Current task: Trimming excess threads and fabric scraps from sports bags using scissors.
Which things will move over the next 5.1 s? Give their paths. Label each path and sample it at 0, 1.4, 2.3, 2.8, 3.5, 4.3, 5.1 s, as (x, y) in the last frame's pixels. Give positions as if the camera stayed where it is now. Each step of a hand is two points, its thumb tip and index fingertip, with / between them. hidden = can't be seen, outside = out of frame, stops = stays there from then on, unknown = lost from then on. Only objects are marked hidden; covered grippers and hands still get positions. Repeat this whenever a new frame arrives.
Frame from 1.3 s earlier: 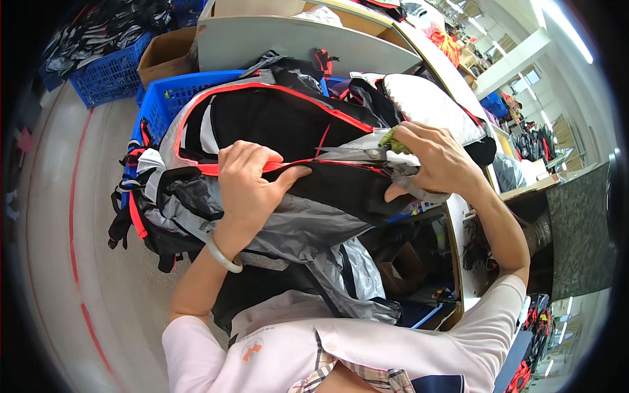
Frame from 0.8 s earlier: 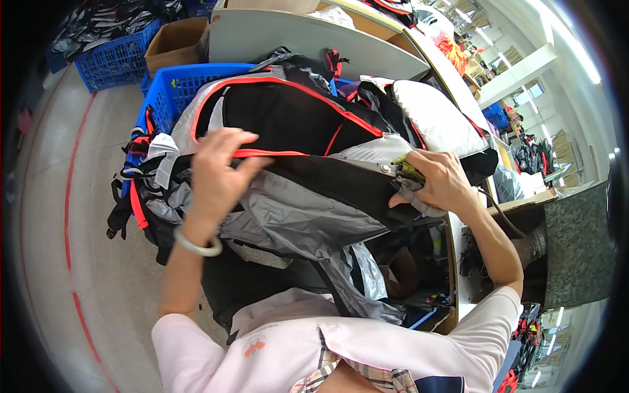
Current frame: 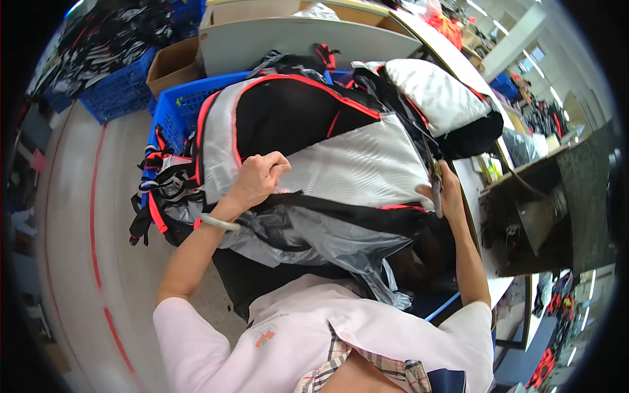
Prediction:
scissors with wrapped handles: (433, 179) (348, 187) (339, 183) (326, 194) (426, 173) outside (437, 78)
black and grey sports bag with red zipper: (310, 172) (303, 181) (304, 181) (301, 180) (302, 182) (292, 88) (427, 102)
left hand: (284, 169)/(281, 173) (296, 187)/(271, 195) (290, 195)/(270, 171) (289, 200)/(258, 157) (288, 236)/(277, 184) (296, 80)/(321, 35) (275, 183)/(255, 174)
right hand: (415, 189)/(434, 175) (351, 215)/(366, 183) (344, 214)/(356, 183) (330, 222)/(345, 189) (406, 186)/(427, 179) (427, 4)/(433, 0) (441, 76)/(428, 78)

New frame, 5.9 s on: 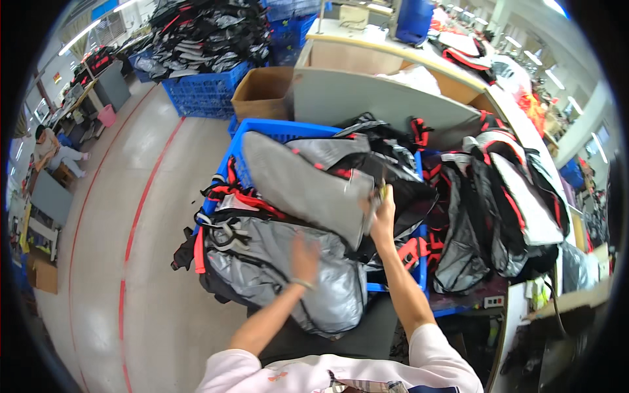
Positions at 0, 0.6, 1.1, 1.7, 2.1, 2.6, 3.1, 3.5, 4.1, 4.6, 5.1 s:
scissors with wrapped handles: (381, 189) (485, 382) (537, 359) (473, 348) (463, 330) (470, 302) (484, 323) (478, 303) (478, 297) (479, 295) (466, 273)
black and grey sports bag with red zipper: (324, 195) (409, 337) (484, 330) (363, 315) (366, 291) (381, 267) (390, 289) (397, 280) (404, 278) (401, 279) (390, 272)
left hand: (319, 242)/(301, 231) (407, 317)/(445, 296) (515, 150)/(524, 130) (327, 313)/(337, 298) (362, 281)/(360, 277) (375, 246)/(378, 243) (410, 268)/(416, 267) (426, 274)/(430, 265) (442, 253)/(435, 251) (444, 255)/(437, 253) (426, 252)/(434, 243)
right hand: (360, 201)/(374, 192) (444, 387)/(468, 379) (513, 353)/(526, 349) (450, 355)/(466, 349) (445, 331)/(455, 331) (461, 301)/(479, 294) (462, 327)/(478, 323) (463, 302)/(470, 305) (470, 312)/(492, 301) (476, 310)/(495, 298) (460, 296)/(482, 277)

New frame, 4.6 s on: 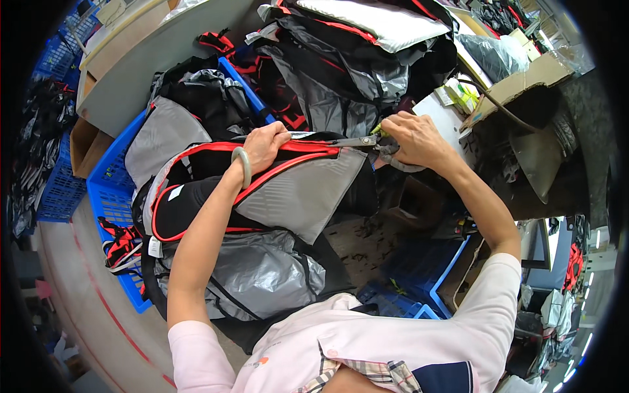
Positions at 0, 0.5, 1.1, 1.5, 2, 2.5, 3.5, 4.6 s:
scissors with wrapped handles: (370, 141) (329, 132) (321, 171) (453, 126) (242, 214) (194, 249) (260, 225) (247, 235)
black and grey sports bag with red zipper: (270, 189) (249, 194) (225, 202) (204, 288) (233, 277) (233, 288) (230, 296) (218, 297)
left hand: (289, 133)/(283, 136) (271, 145)/(273, 130) (210, 161)/(208, 156) (187, 234)/(170, 215) (210, 265)/(198, 257) (205, 272)/(207, 264) (199, 269)/(198, 252) (189, 274)/(174, 240)
right hand: (380, 160)/(394, 132) (341, 161)/(355, 122) (324, 186)/(335, 168) (412, 156)/(411, 116) (242, 253)/(241, 228) (211, 265)/(208, 241) (285, 255)/(281, 206) (268, 270)/(266, 216)

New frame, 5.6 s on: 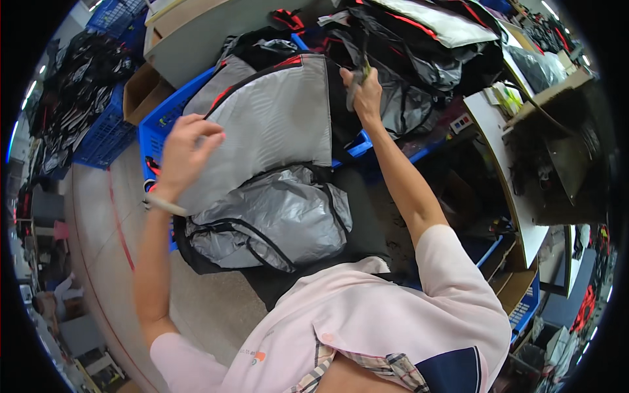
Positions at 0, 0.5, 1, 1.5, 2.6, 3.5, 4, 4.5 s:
scissors with wrapped handles: (362, 69) (347, 135) (367, 151) (428, 185) (372, 130) (357, 147) (370, 121) (362, 128)
black and grey sports bag with red zipper: (265, 133) (264, 133) (263, 194) (282, 217) (285, 179) (281, 188) (282, 187) (266, 197)
left hand: (216, 141)/(215, 128) (273, 191)/(263, 180) (254, 256)/(247, 247) (243, 233)/(233, 231) (265, 189)/(266, 181) (266, 199)/(265, 191) (266, 203)/(262, 197) (258, 210)/(255, 206)
right hand: (343, 72)/(361, 78) (334, 145)/(347, 138) (339, 175)/(340, 160) (368, 208)/(396, 182) (405, 135)/(388, 111) (394, 149)/(376, 127) (370, 154)/(374, 138) (347, 155)/(361, 134)

